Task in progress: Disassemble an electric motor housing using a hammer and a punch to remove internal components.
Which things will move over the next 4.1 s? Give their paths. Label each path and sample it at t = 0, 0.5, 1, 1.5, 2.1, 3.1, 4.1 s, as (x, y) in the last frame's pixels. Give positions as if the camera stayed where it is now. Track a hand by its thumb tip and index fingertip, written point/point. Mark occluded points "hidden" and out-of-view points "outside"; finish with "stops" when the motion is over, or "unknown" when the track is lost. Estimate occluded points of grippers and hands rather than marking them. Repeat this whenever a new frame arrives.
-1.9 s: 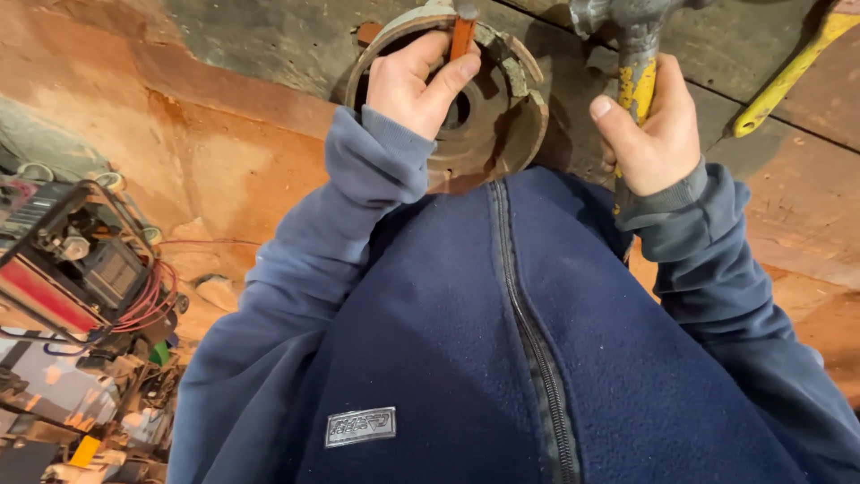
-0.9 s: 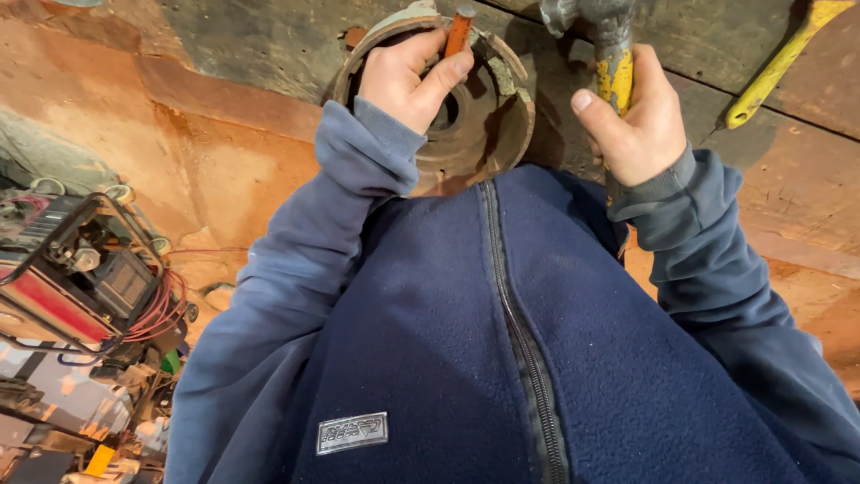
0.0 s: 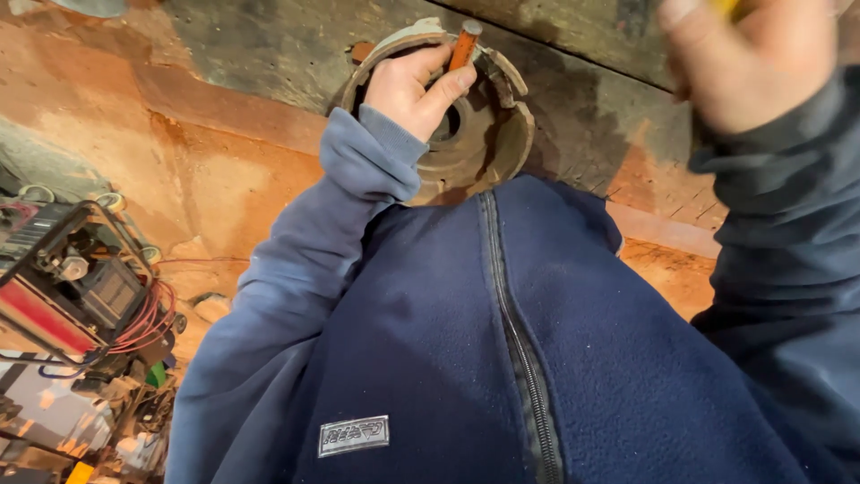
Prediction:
orange metal punch: (462, 50) (466, 46) (464, 51) (464, 48) (469, 52) (370, 157) (361, 137)
yellow-handled ball-peen hammer: (726, 7) (737, 46) (654, 26) (690, 17) (686, 62) (650, 90) (591, 472)
left hand: (471, 71)/(465, 49) (474, 72)/(465, 64) (474, 74)/(467, 55) (473, 71)/(464, 64) (472, 82)/(466, 60) (377, 164)/(381, 149) (373, 140)/(371, 128)
right hand: (682, 14)/(691, 20) outside/(716, 28) (618, 49)/(626, 36) (650, 23)/(658, 15) outside/(680, 37) (564, 123)/(685, 44) outside

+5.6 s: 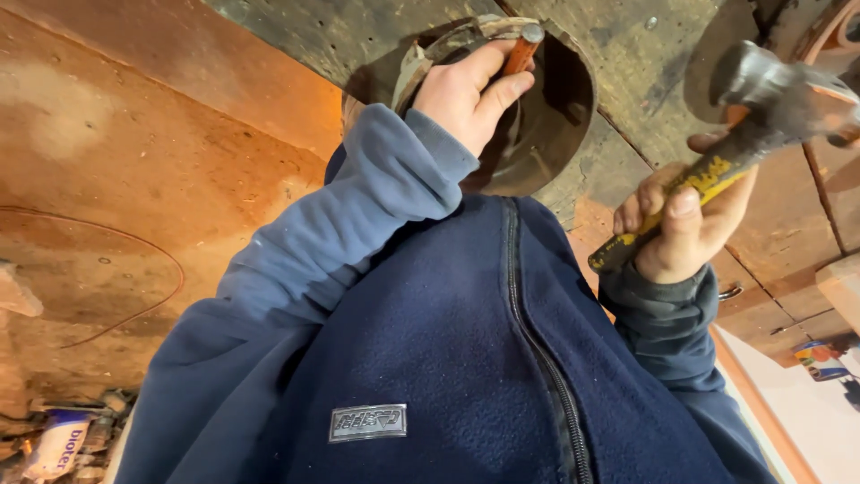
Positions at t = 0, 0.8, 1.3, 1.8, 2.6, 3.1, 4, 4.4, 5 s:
yellow-handled ball-peen hammer: (719, 164) (673, 127) (672, 82) (697, 29) (724, 28) (742, 28) (717, 25) (709, 21) (655, 121)
left hand: (527, 78)/(523, 47) (526, 71)/(516, 54) (527, 72)/(515, 62) (527, 67)/(518, 56) (527, 75)/(518, 58) stops
right hand: (688, 191)/(702, 151) (638, 140)/(652, 114) (632, 93)/(664, 59) (648, 62)/outside (793, 30)/(764, 78) (737, 37)/(706, 26) (698, 34)/(685, 21) (697, 27)/(690, 31) (697, 94)/(717, 32)

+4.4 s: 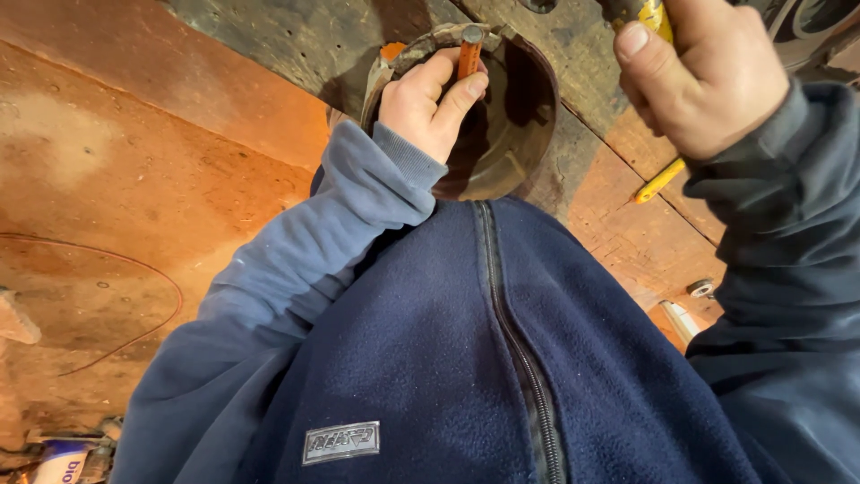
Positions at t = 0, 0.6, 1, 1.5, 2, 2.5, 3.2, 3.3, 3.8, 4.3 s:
orange metal punch: (469, 58) (473, 70) (405, 139) (425, 205) (458, 100) (457, 81) (458, 85) (457, 83) (464, 76) (472, 76)
yellow-handled ball-peen hammer: (645, 16) (612, 117) (599, 159) (607, 124) (604, 180) (632, 158) (639, 132) (642, 129) (655, 85) (567, 54)
round metal motor housing with broken rim: (465, 114) (465, 114) (465, 114) (463, 139) (473, 133) stops
left hand: (481, 78)/(475, 65) (484, 85)/(476, 68) (430, 157)/(424, 144) (435, 211)/(432, 199) (470, 116)/(472, 105) (468, 97)/(468, 84) (468, 95)/(464, 89) (469, 95)/(463, 88) (475, 95)/(467, 89) (477, 93)/(468, 78)
right hand: (632, 21)/(631, 27) (630, 81)/(644, 23) (553, 181)/(601, 140) (555, 129)/(604, 99) (565, 188)/(604, 159) (591, 166)/(621, 147) (600, 154)/(635, 129) (601, 147)/(640, 114) (610, 124)/(654, 62) (548, 82)/(597, 61)

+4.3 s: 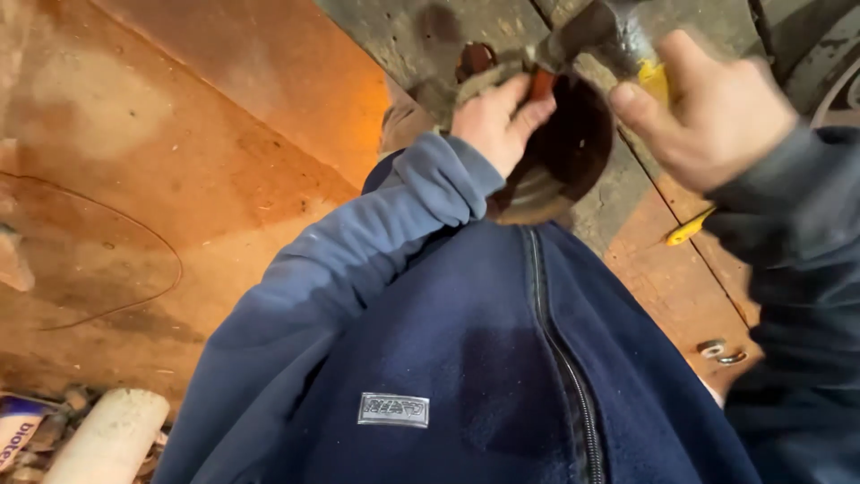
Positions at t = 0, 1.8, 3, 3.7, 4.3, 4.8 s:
orange metal punch: (540, 85) (540, 114) (543, 106) (537, 103) (532, 106) (528, 105)
yellow-handled ball-peen hammer: (645, 70) hidden (657, 175) (663, 179) (673, 162) (674, 106)
left hand: (544, 100)/(535, 87) (549, 122)/(548, 116) (552, 123)/(553, 114) (545, 120)/(543, 107) (542, 123)/(540, 110) (536, 122)/(535, 109)

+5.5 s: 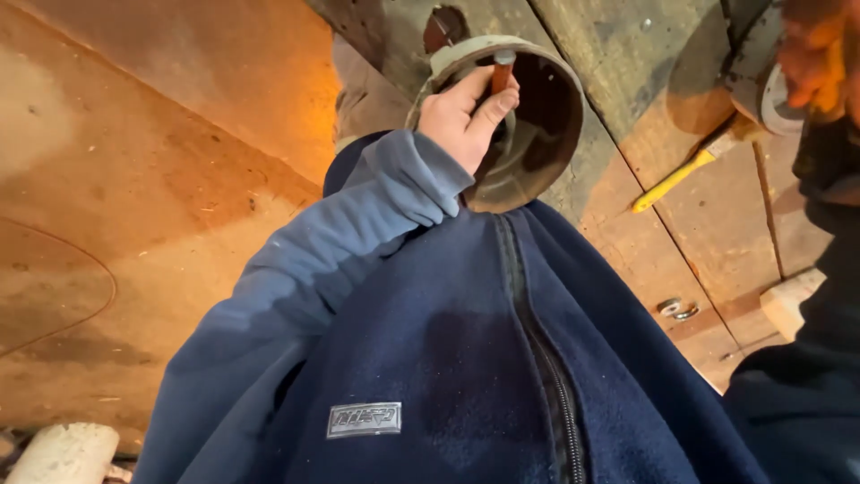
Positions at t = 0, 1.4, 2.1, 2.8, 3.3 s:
orange metal punch: (501, 77) (518, 77) (524, 86) (514, 78) (512, 77)
yellow-handled ball-peen hammer: hidden (800, 46) (616, 145) (619, 127) (638, 112)
left hand: (513, 86)/(511, 74) (530, 87)/(524, 74) (535, 104)/(531, 99) (525, 95)/(520, 89) (521, 95)/(518, 89)

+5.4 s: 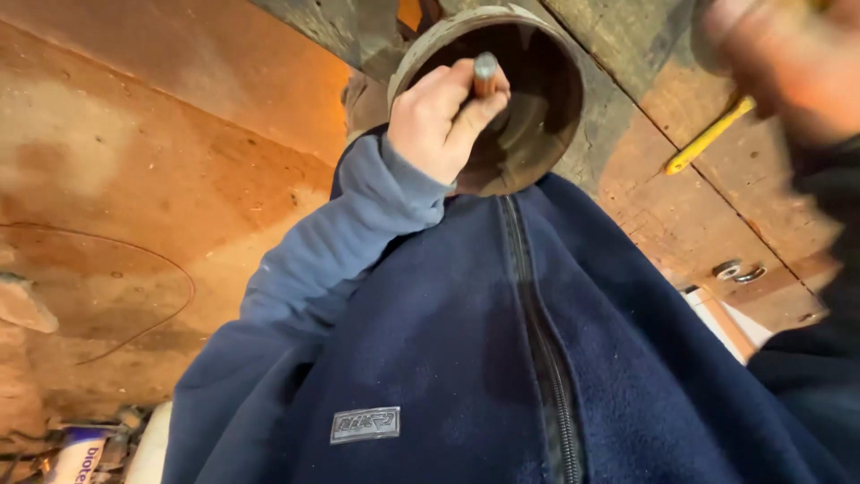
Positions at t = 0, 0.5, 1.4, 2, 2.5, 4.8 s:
orange metal punch: (485, 81) (433, 140) (458, 91) (313, 99) (429, 92) (475, 27)
yellow-handled ball-peen hammer: hidden (616, 136) (612, 123) (610, 107) (584, 155) hidden
round metal motor housing with broken rim: (489, 102) (485, 103) (480, 102) (488, 99) (499, 92) (480, 86)
left hand: (496, 97)/(493, 84) (462, 146)/(458, 126) (478, 103)/(472, 94) (271, 101)/(300, 78) (436, 97)/(451, 88) (486, 45)/(487, 39)
right hand: (749, 30)/(784, 16) (576, 153)/(606, 125) (574, 144)/(598, 115) (576, 119)/(594, 106) (541, 161)/(571, 146) unknown

